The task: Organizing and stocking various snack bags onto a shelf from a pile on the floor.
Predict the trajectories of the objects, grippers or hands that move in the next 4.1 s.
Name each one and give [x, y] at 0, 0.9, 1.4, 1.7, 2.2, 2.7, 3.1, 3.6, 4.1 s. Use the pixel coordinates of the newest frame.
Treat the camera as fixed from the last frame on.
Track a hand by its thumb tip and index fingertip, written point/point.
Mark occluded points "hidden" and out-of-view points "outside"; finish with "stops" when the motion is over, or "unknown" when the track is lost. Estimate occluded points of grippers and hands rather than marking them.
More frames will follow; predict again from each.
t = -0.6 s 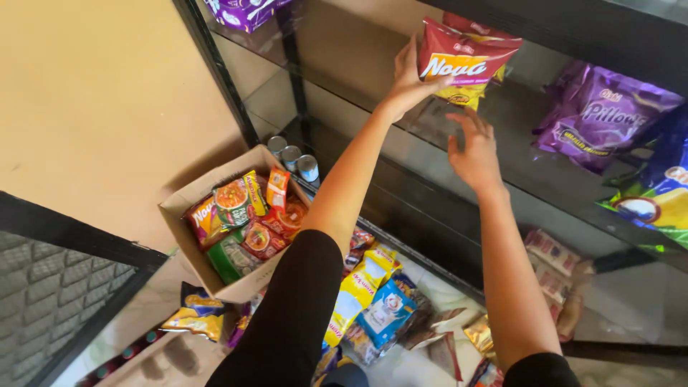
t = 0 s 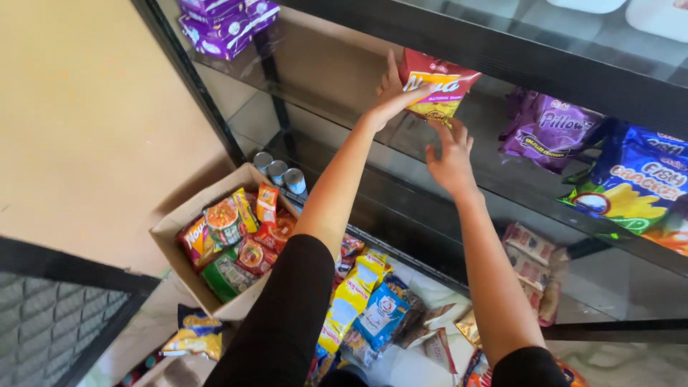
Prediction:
red Nova chip bag: [435, 86] hidden hidden hidden hidden [455, 88] stops
red Nova chip bag: hidden hidden [297, 386] [302, 384] [303, 377] [432, 171] [458, 114] [450, 110] [447, 123]
left hand: [432, 88]/[384, 54] [317, 364]/[299, 355] outside/[289, 386] outside outside/[273, 363] [418, 195]/[392, 153] [449, 159]/[443, 117] [446, 160]/[436, 116] [424, 181]/[428, 139]
right hand: [429, 150]/[432, 121] [336, 319]/[318, 316] [310, 368]/[301, 371] [329, 367]/[317, 367] [335, 357]/[326, 356] [436, 199]/[459, 159] [452, 132]/[496, 102] [465, 122]/[482, 94] [470, 133]/[468, 115]

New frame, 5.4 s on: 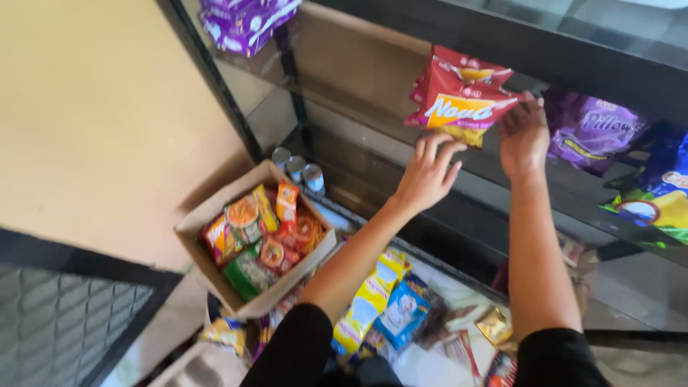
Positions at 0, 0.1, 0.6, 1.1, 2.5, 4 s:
red Nova chip bag: [471, 71] [471, 71] [463, 70] [368, 37] [316, 70] hidden
red Nova chip bag: [463, 109] [459, 108] [449, 114] [342, 74] [290, 64] hidden
row of red Nova chip bags: [424, 88] [424, 88] [448, 49] [360, 17] [328, 55] hidden
navy and yellow Piattos bag: [306, 308] [306, 308] [306, 308] [306, 308] [306, 308] [322, 295]
left hand: [460, 162]/[461, 142] [458, 166]/[463, 146] [436, 169]/[449, 146] [340, 134]/[329, 102] [342, 162]/[316, 131] [321, 339]/[310, 323]
right hand: [544, 97]/[523, 89] [546, 90]/[528, 81] [507, 64]/[490, 58] [413, 31]/[423, 36] [349, 146]/[360, 118] [338, 303]/[343, 286]

